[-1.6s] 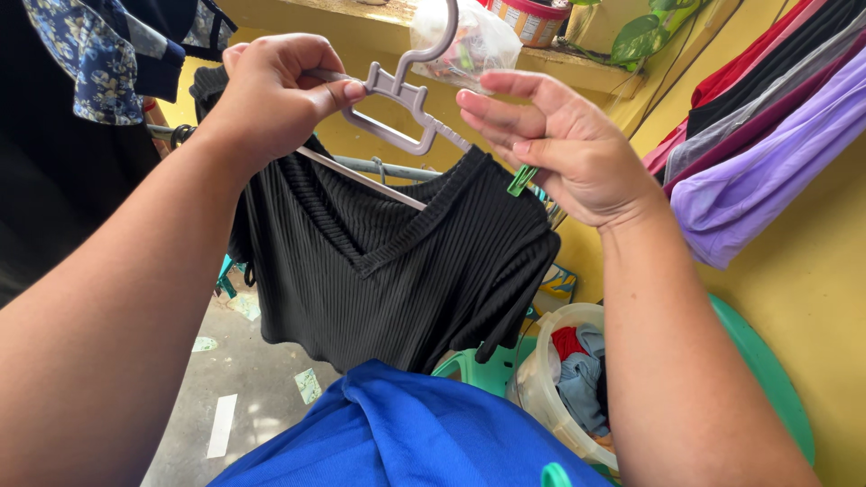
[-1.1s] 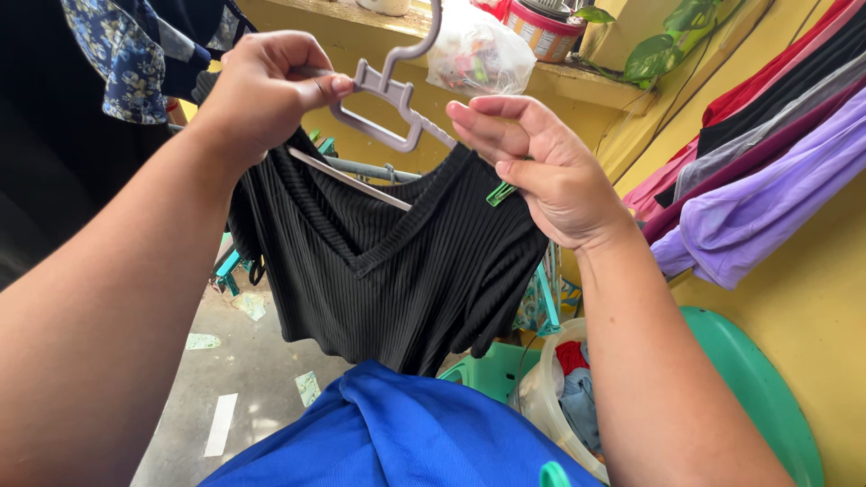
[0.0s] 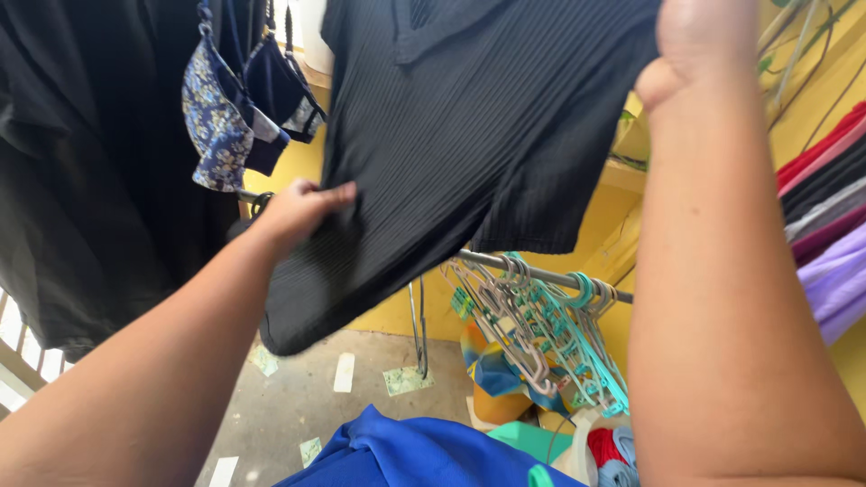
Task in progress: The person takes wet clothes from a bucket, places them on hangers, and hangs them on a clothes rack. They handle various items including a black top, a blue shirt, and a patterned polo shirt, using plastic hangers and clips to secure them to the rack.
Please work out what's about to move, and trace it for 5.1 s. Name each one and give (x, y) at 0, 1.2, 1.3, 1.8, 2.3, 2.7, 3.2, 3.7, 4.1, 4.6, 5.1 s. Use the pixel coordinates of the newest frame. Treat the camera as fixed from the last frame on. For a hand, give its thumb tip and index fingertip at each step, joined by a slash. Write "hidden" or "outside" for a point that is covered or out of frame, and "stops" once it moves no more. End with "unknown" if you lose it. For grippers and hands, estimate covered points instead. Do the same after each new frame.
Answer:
black ribbed V-neck top: (447, 135) (372, 109) (362, 107) (257, 122) (317, 148) hidden hidden hidden hidden hidden hidden
light blue top: (618, 471) (618, 471) (618, 471) (618, 471) (618, 471) (618, 471) (618, 471) (618, 471) outside outside (771, 462)
left hand: (352, 192)/(325, 190) (267, 25)/(308, 32) (262, 26)/(277, 18) (227, 93)/(225, 87) (353, 242)/(323, 232) (463, 344)/(462, 345) (539, 449)/(533, 450) (541, 466)/(533, 464) (537, 457)/(527, 455) (630, 482)/(607, 417) (731, 368)/(751, 387)
right hand: outside outside (419, 22)/(418, 2) outside/(245, 21) (309, 192)/(331, 182) (475, 323)/(492, 304) outside outside outside (649, 431)/(633, 427) outside/(670, 457)

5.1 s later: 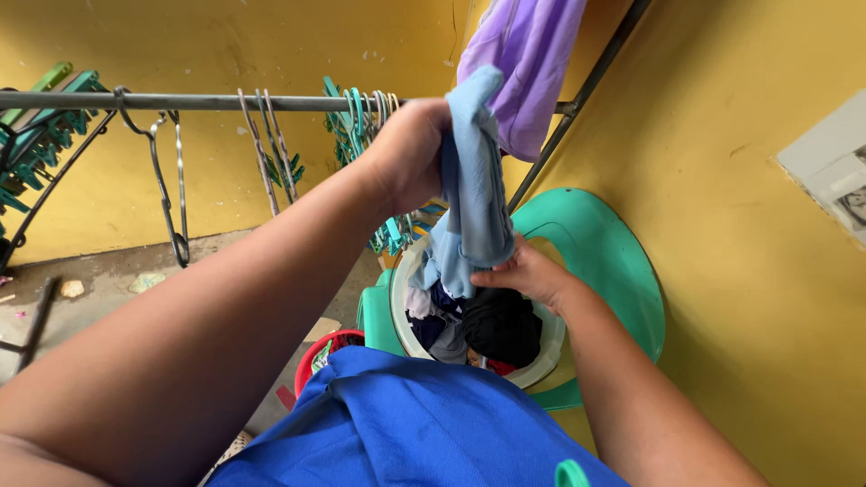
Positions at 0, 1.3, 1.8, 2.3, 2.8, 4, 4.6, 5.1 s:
light blue top: (471, 189) (345, 197) (360, 290) (361, 265) (347, 281) (175, 279) (173, 329) (191, 336)
left hand: (466, 107)/(490, 122) outside (277, 255)/(254, 253) (234, 270)/(209, 223) (214, 221)/(227, 190) outside (127, 237)/(71, 186) (131, 241)/(115, 225)
right hand: (474, 279)/(482, 233) (449, 215)/(443, 240) (474, 264)/(494, 254) (482, 242)/(498, 209) (471, 271)/(478, 275) outside/(196, 2) (113, 218)/(90, 196) (196, 280)/(196, 232)

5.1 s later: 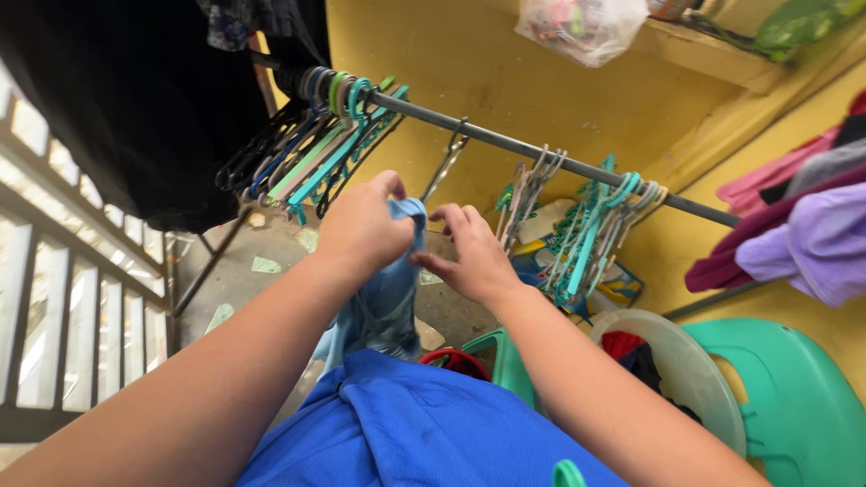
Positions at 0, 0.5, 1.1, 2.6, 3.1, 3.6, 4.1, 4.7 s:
light blue top: (379, 298) (358, 296) (370, 290) (369, 274) (359, 253) (336, 252) (363, 228) (382, 211)
mauve plastic hanger: (525, 200) (531, 191) (524, 202) (542, 227) (557, 288) (468, 232) (461, 146) (493, 76)
green clothespin: hidden hidden hidden hidden hidden (441, 250) (422, 171) (457, 131)
green clothespin: hidden hidden hidden hidden hidden (458, 262) (442, 185) (481, 138)
left hand: (408, 215)/(399, 197) (364, 200)/(354, 193) (384, 205)/(384, 208) (395, 189)/(390, 179) (374, 138)/(350, 145) (345, 104)/(317, 113) (424, 124)/(407, 96) (455, 63)/(434, 55)
right hand: (421, 260)/(437, 223) (496, 235)/(525, 203) (526, 245)/(534, 220) (535, 251)/(531, 249) (603, 329)/(587, 359) (525, 265)/(520, 301) (516, 181)/(513, 222) (482, 137)/(497, 122)

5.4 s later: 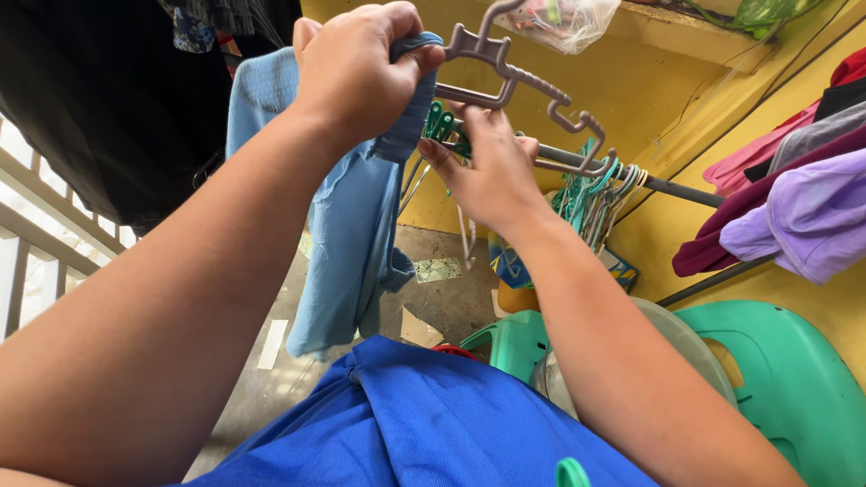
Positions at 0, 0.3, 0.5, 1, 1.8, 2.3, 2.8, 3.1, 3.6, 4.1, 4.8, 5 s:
light blue top: (345, 216) (357, 205) (364, 202) (362, 238) (340, 201) (334, 203) (421, 198) (426, 216) (424, 227) (435, 231) (430, 238) (412, 255)
mauve plastic hanger: (474, 70) (480, 63) (473, 70) (483, 109) (505, 5) (480, 11) (456, 17) (443, 20) (442, 18) (451, 26) (475, 77) (464, 118)
green clothespin: (434, 124) (446, 130) (465, 139) (481, 277) (430, 298) (499, 224) (631, 80) (585, 68) (608, 4) (556, 60) (572, 79) (537, 131)
green clothespin: (460, 141) (485, 141) (504, 147) (484, 288) (440, 304) (475, 246) (541, 138) (617, 12) (663, 18) (627, 9) (589, 90) (625, 92)
left hand: (442, 56)/(416, 49) (444, 46)/(425, 47) (436, 48)/(420, 45) (450, 95)/(436, 91) outside unknown
right hand: (429, 146)/(448, 110) (438, 137)/(453, 116) (468, 136)/(486, 126) (469, 244)/(467, 267) (412, 280)/(417, 292) (516, 147)/(513, 153) (607, 23)/(611, 33) (564, 14)/(577, 21) outside outside/(577, 9) (530, 97)/(576, 55) (618, 33)/(621, 33)

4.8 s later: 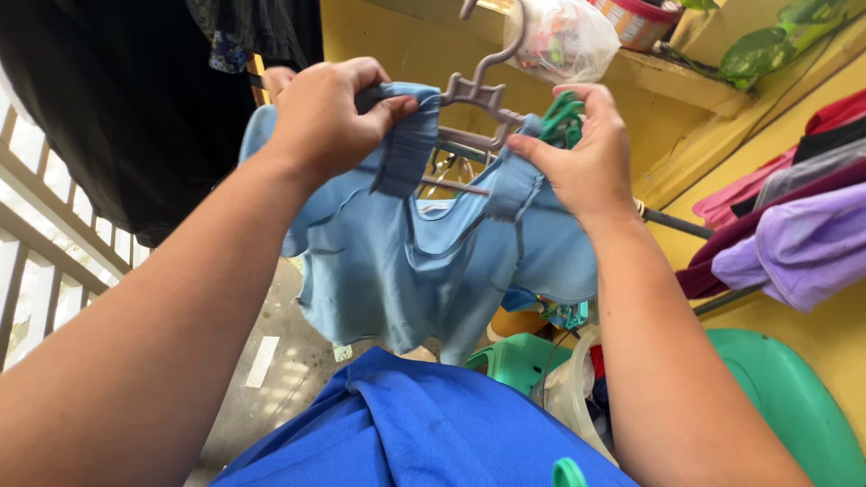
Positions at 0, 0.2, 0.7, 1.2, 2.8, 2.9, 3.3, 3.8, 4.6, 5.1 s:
black ribbed V-neck top: hidden hidden (285, 51) (285, 51) outside outside outside outside outside (255, 25)
light blue top: (426, 264) (408, 279) (413, 302) (417, 299) hidden (403, 9) (340, 102) (394, 64) (393, 26) (440, 61)
mauve plastic hanger: (470, 116) (459, 152) (474, 217) (465, 217) hidden hidden hidden hidden hidden hidden
green clothespin: (558, 119) (526, 165) (530, 241) hidden hidden hidden hidden hidden hidden hidden
green clothespin: (574, 129) (606, 131) (454, 146) (442, 171) hidden hidden hidden hidden hidden hidden
left hand: (412, 105)/(386, 98) (411, 134)/(378, 123) (442, 202)/(413, 184) (421, 187)/(413, 166) (321, 23)/outside (297, 25)/outside (248, 45)/outside (253, 86)/outside (381, 108)/(325, 35) (427, 90)/(443, 103)
right hand: (520, 134)/(561, 98) (598, 80)/(601, 79) (459, 118)/(454, 129) (439, 144)/(446, 134) unknown

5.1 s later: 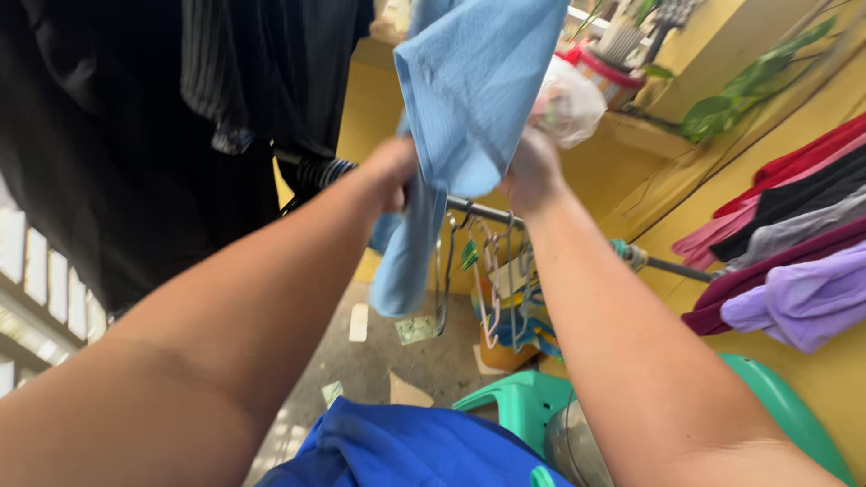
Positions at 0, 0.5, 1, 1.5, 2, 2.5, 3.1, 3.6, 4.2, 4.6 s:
black ribbed V-neck top: (277, 74) (255, 116) (157, 89) (173, 116) (224, 147) hidden hidden hidden hidden hidden
light blue top: (460, 122) (359, 78) (248, 60) (266, 90) (314, 124) (335, 197) stops
bunch of assorted hangers: (305, 238) (305, 238) (316, 258) (380, 257) (484, 289) (513, 288) stops
plain black garment: hidden hidden hidden hidden hidden (642, 441) (624, 465) (723, 388) (748, 343) (792, 366)
left hand: (437, 142)/(448, 155) (342, 169)/(303, 131) (185, 134)/(152, 97) (266, 164)/(251, 128) (357, 229)/(299, 227) (459, 299)/(440, 302) (562, 385)/(550, 383) (643, 368)/(625, 340) (576, 144)/(579, 148) (663, 284)/(642, 264)
right hand: (501, 105)/(477, 99) (359, 127)/(305, 119) (314, 223)/(301, 190) (378, 220)/(374, 203) (481, 263)/(481, 242) (523, 319)/(529, 285) (619, 477)/(630, 474) (743, 360)/(712, 339) outside outside

